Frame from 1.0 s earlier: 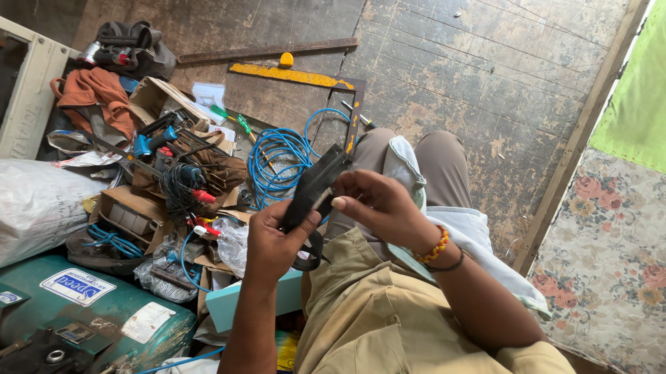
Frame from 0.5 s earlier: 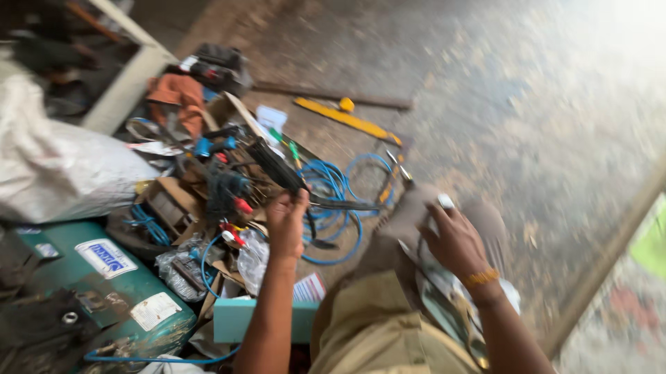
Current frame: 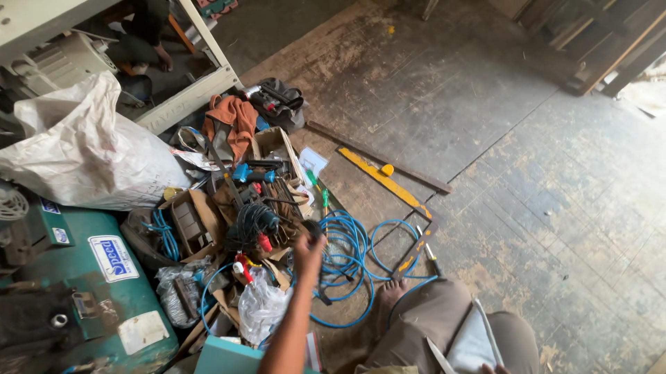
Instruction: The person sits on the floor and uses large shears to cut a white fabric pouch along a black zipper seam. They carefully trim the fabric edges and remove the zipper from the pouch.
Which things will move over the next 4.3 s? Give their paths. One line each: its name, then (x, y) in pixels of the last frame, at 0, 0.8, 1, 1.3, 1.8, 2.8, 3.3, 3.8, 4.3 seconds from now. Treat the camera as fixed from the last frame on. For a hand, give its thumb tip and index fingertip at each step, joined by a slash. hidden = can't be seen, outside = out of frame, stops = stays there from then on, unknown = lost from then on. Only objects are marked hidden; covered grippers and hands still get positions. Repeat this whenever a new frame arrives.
white fabric pouch: (475, 343) (475, 343) (475, 343) (475, 343) (475, 343) outside outside outside outside
large metal shears: (441, 359) (426, 361) (428, 369) outside (459, 369) hidden hidden hidden hidden
left hand: (325, 234)/(319, 237) (342, 302)/(334, 301) (320, 339)/(318, 336) outside outside (468, 369)/(475, 366) outside/(501, 361) (471, 369)/(489, 337) (468, 360)/(474, 333)
right hand: (466, 358)/(483, 338) (455, 351)/(478, 327) (445, 365)/(467, 338) outside outside outside/(491, 367) outside outside outside

